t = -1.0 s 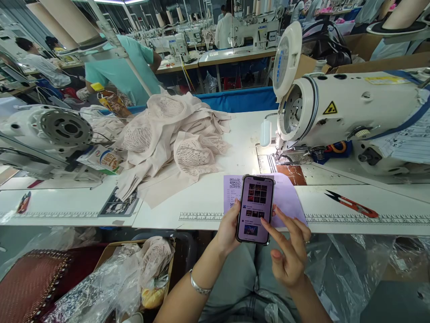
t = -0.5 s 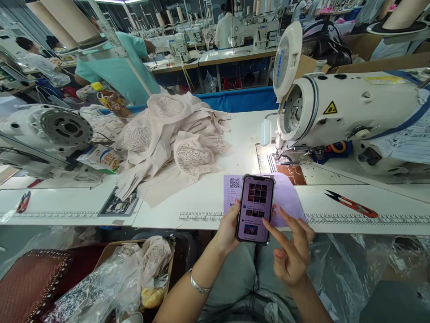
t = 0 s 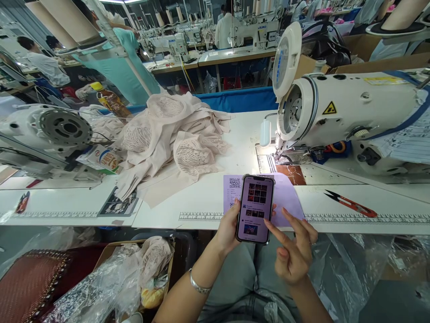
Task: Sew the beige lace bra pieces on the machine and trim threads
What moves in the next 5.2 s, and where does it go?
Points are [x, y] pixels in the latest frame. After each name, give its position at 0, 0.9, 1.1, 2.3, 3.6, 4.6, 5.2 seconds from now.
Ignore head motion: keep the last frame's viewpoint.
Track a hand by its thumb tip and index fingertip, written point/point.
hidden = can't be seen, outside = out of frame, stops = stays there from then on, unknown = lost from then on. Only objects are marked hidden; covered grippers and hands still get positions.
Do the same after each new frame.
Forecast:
right hand: [282, 250]/[267, 220] [283, 250]/[270, 220] [283, 249]/[268, 220] [276, 251]/[259, 226] [277, 260]/[256, 233] [277, 252]/[262, 222] [277, 249]/[268, 218]

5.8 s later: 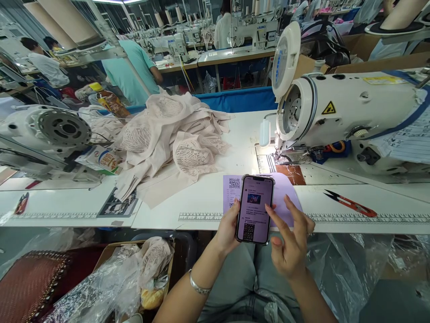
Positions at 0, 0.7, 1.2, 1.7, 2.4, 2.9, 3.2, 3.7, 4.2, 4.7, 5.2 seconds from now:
right hand: [275, 238]/[270, 206] [275, 242]/[262, 212] [278, 254]/[257, 230] [277, 247]/[266, 217] [278, 245]/[270, 214] [277, 246]/[267, 214] [276, 247]/[263, 217] [277, 255]/[256, 233] [278, 253]/[261, 224] [279, 244]/[269, 213] [267, 243]/[256, 212]

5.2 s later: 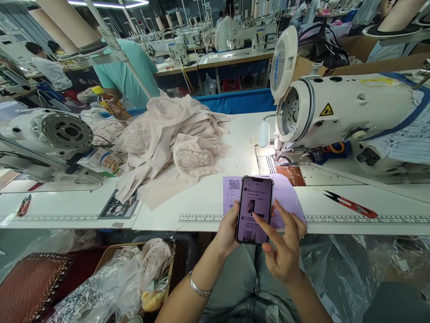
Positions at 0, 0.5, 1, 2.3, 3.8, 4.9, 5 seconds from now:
right hand: [267, 245]/[256, 213] [272, 245]/[263, 215] [275, 247]/[265, 215] [274, 252]/[266, 219] [272, 249]/[267, 217] [275, 260]/[254, 239] [275, 260]/[253, 238]

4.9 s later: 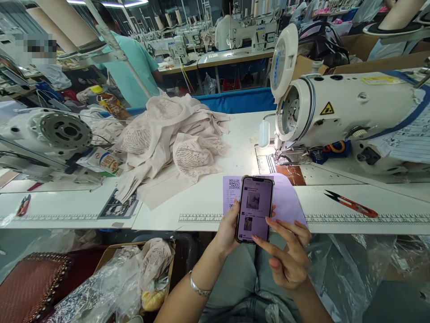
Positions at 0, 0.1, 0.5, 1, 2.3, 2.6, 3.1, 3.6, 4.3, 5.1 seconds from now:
right hand: [275, 259]/[254, 238] [275, 260]/[254, 238] [278, 251]/[265, 219] [277, 261]/[256, 231] [277, 248]/[267, 217] [278, 249]/[269, 216] [277, 242]/[271, 212] [266, 242]/[260, 211] [276, 258]/[256, 234] [274, 248]/[267, 217]

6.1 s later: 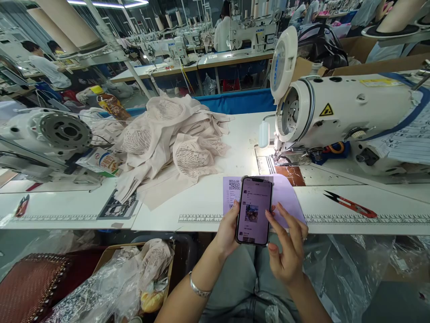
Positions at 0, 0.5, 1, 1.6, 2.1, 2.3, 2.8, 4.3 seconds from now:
right hand: [271, 243]/[270, 213] [273, 248]/[268, 217] [273, 247]/[266, 218] [276, 250]/[259, 227] [276, 250]/[258, 225] [276, 251]/[258, 225] [274, 251]/[260, 225] [271, 242]/[269, 210]

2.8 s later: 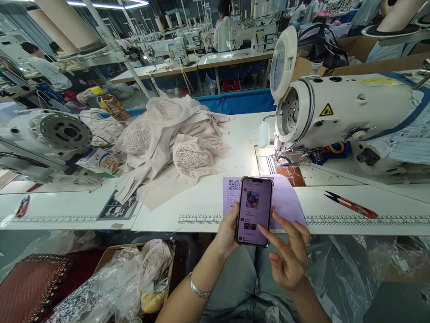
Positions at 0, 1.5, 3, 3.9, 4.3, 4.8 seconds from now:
right hand: [274, 252]/[260, 225] [271, 243]/[269, 210] [275, 248]/[262, 221] stops

